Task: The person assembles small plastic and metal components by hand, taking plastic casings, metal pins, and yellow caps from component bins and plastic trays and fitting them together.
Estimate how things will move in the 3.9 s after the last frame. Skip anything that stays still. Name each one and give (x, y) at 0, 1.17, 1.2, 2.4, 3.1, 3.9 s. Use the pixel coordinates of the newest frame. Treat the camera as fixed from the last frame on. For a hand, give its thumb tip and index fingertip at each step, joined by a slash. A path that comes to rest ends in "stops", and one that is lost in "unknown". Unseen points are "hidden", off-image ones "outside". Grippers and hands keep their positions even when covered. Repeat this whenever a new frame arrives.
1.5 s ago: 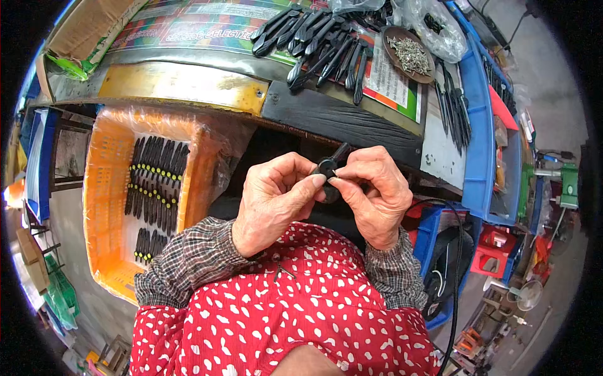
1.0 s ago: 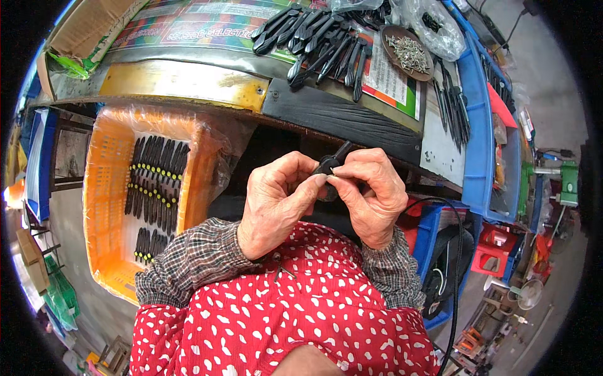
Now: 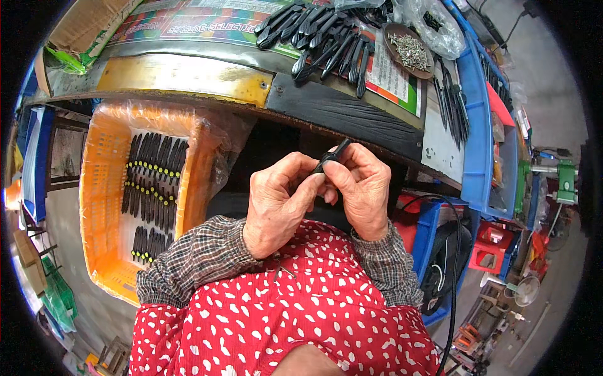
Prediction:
black plastic casing with round hub: (328, 160) (322, 163) (322, 163) (320, 169) (321, 179) (335, 162)
left hand: (320, 177)/(323, 177) (317, 177)/(318, 178) (317, 177)/(318, 178) (312, 180)/(314, 182) (313, 187)/(315, 189) (315, 179)/(325, 160)
right hand: (326, 163)/(328, 166) (325, 163)/(325, 167) (325, 162)/(326, 167) (329, 161)/(324, 162) (335, 160)/(327, 158) (348, 143)/(343, 143)

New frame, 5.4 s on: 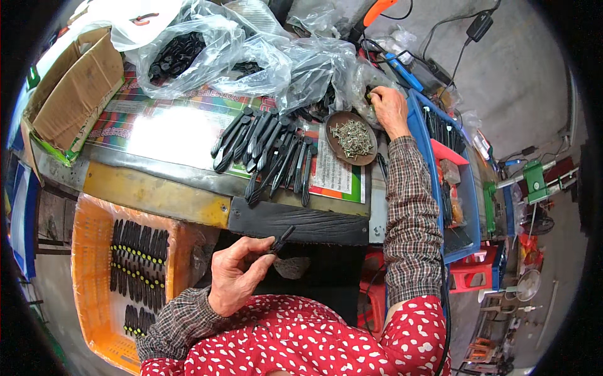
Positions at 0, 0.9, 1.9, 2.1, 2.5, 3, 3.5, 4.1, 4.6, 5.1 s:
black plastic casing with round hub: (279, 243) (281, 239) (282, 249) (286, 252) (293, 252) stops
round yellow and black cap: hidden (298, 240) (296, 252) stops
left hand: (269, 258)/(271, 243) (272, 256)/(275, 241) (274, 263)/(277, 249) (279, 266)/(281, 251) (284, 267)/(286, 253) (285, 269)/(287, 252) (283, 269)/(286, 252) (282, 265)/(284, 247) stops
right hand: (373, 95)/(373, 94) (301, 243)/(301, 229) (293, 262)/(299, 243) stops

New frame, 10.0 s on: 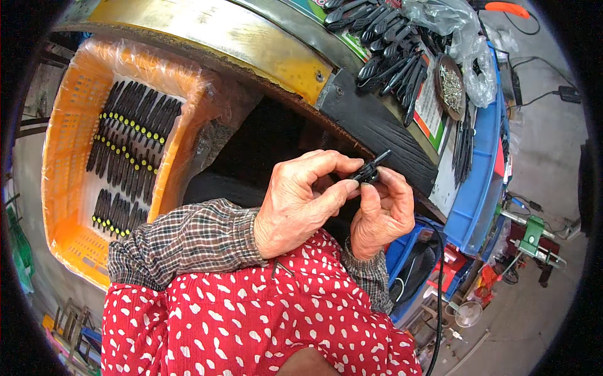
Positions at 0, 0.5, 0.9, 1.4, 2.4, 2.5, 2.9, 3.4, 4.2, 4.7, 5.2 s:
black plastic casing with round hub: (367, 171) (367, 172) (366, 172) (367, 172) (369, 185) (368, 184) (364, 183) (363, 183) (365, 191) (367, 194) (369, 196)
round yellow and black cap: (372, 177) (373, 177) (372, 176) (371, 176) (372, 188) (372, 188) (367, 186) (367, 187) (369, 195) (369, 199) (371, 200)
left hand: (351, 187)/(357, 169) (352, 188)/(359, 168) (351, 188)/(357, 168) (350, 189)/(360, 166) (351, 205)/(362, 182) (350, 204)/(361, 181) (348, 199)/(359, 177) (347, 200)/(359, 178) (347, 208)/(357, 187) (346, 209)/(361, 188) (345, 213)/(358, 192)
right hand: (362, 187)/(381, 171) (362, 187)/(381, 172) (362, 183)/(383, 170) (364, 182)/(378, 171) (372, 192)/(382, 182) (368, 193)/(379, 181) (368, 180)/(370, 179) (372, 181)/(364, 183) (383, 190)/(384, 160) (384, 193)/(390, 158) (361, 206)/(385, 162)

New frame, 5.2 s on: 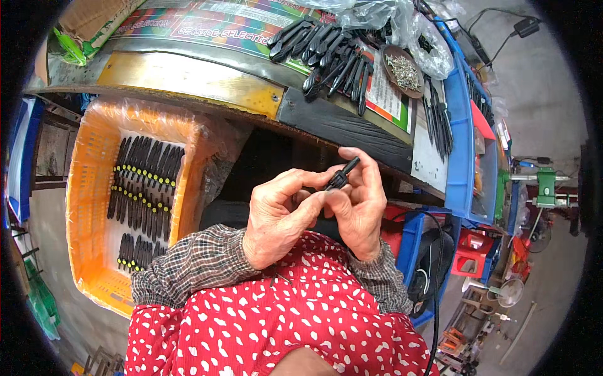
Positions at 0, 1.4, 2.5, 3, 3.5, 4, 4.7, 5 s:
black plastic casing with round hub: (339, 179) (333, 175) (333, 175) (328, 173) (341, 173) (333, 168) (290, 149) (232, 162)
round yellow and black cap: (342, 181) hidden hidden hidden hidden hidden (286, 152) (224, 168)
left hand: (323, 198)/(329, 178) (319, 194)/(325, 178) (320, 194)/(326, 178) (315, 190)/(320, 174) (325, 190)/(330, 175) (317, 193)/(313, 175) (266, 181)/(261, 156) (237, 190)/(222, 159)
right hand: (332, 186)/(349, 149) (326, 181)/(340, 177) (326, 177)/(339, 180) (320, 177)/(332, 175) (338, 173)/(344, 179) (336, 168)/(338, 178) (282, 186)/(283, 168) (278, 191)/(279, 183)

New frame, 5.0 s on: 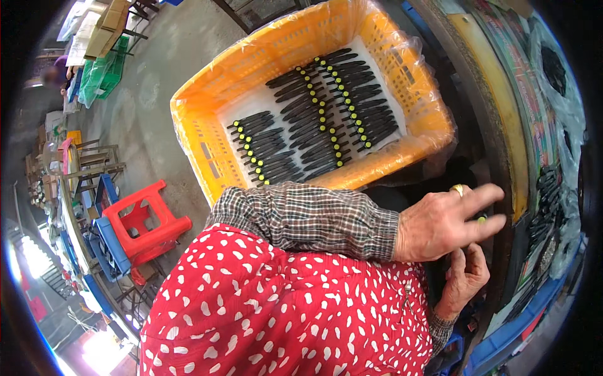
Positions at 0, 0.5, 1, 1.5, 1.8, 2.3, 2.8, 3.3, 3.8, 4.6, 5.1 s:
black plastic casing with round hub: (481, 218) (427, 190) (252, 104) (244, 113) (245, 112) (245, 112) (245, 112) hidden hidden hidden hidden
long black plastic casing: (549, 169) (549, 169) (549, 169) (549, 169) (549, 169) (549, 169) (549, 169) (549, 169) (549, 169) (546, 159) (553, 150)
left hand: (469, 239)/(490, 218) (422, 222)/(434, 214) (257, 109)/(255, 101) (241, 117)/(239, 110) (243, 116)/(241, 109) (240, 114)/(239, 109) (240, 116)/(238, 111) (384, 94)/(392, 85) (540, 158)/(543, 150) (545, 160)/(543, 147) (549, 148)/(553, 141)
right hand: (457, 249)/(459, 243) (442, 235)/(438, 235) (454, 223)/(449, 221) (454, 224)/(449, 222) (455, 227)/(451, 223) (456, 227)/(451, 223) (460, 234)/(456, 231) (478, 258)/(480, 256) (488, 281)/(490, 280) (523, 295)/(524, 299) (523, 292)/(520, 298)

